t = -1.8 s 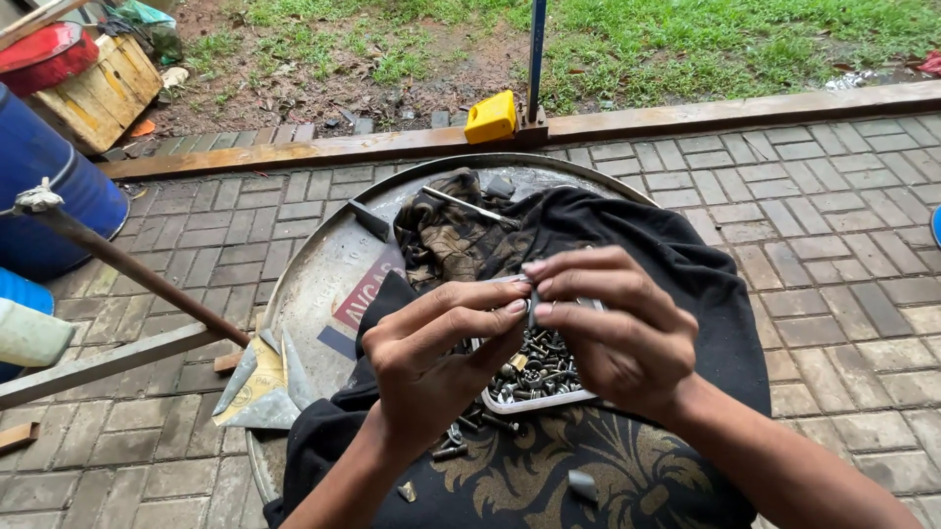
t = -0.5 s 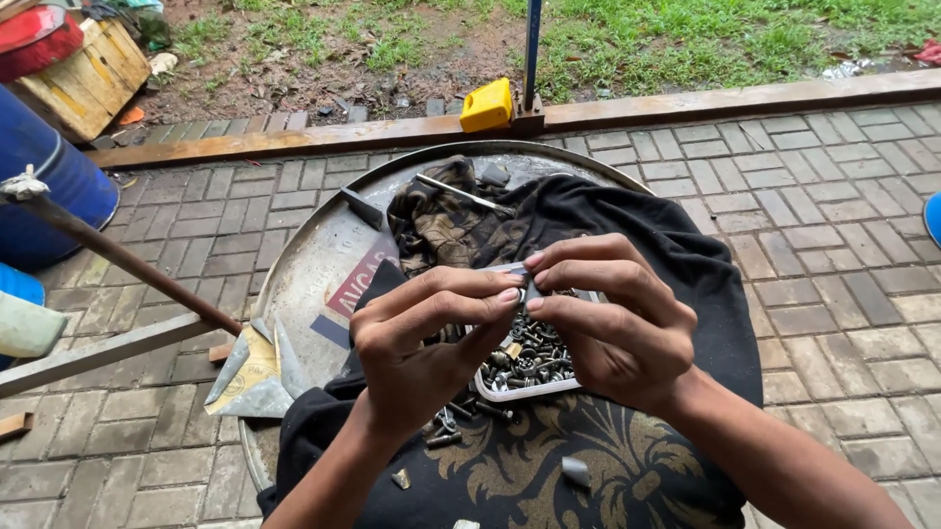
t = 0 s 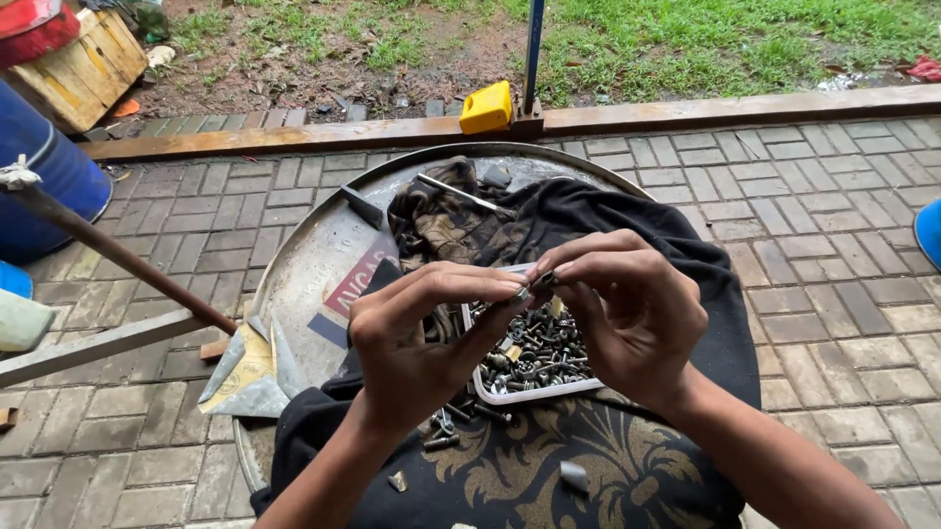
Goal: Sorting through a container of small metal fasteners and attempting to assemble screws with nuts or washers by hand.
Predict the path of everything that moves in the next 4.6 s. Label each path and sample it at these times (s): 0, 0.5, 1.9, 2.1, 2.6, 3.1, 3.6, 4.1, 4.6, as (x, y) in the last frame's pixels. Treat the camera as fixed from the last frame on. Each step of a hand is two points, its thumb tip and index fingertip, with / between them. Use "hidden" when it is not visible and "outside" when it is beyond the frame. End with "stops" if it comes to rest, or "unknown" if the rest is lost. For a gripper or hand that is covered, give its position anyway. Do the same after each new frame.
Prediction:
left hand: (527, 305)/(514, 297) (526, 311)/(513, 304) (524, 307)/(527, 306) (521, 309)/(523, 305) (526, 309)/(525, 308) (536, 313)/(525, 312) stops
right hand: (567, 285)/(572, 273) (550, 310)/(550, 275) (560, 299)/(543, 301) (559, 305)/(539, 308) (558, 298)/(546, 299) (566, 304)/(546, 300) (559, 306)/(542, 308) (565, 311)/(542, 317) (567, 305)/(543, 313)

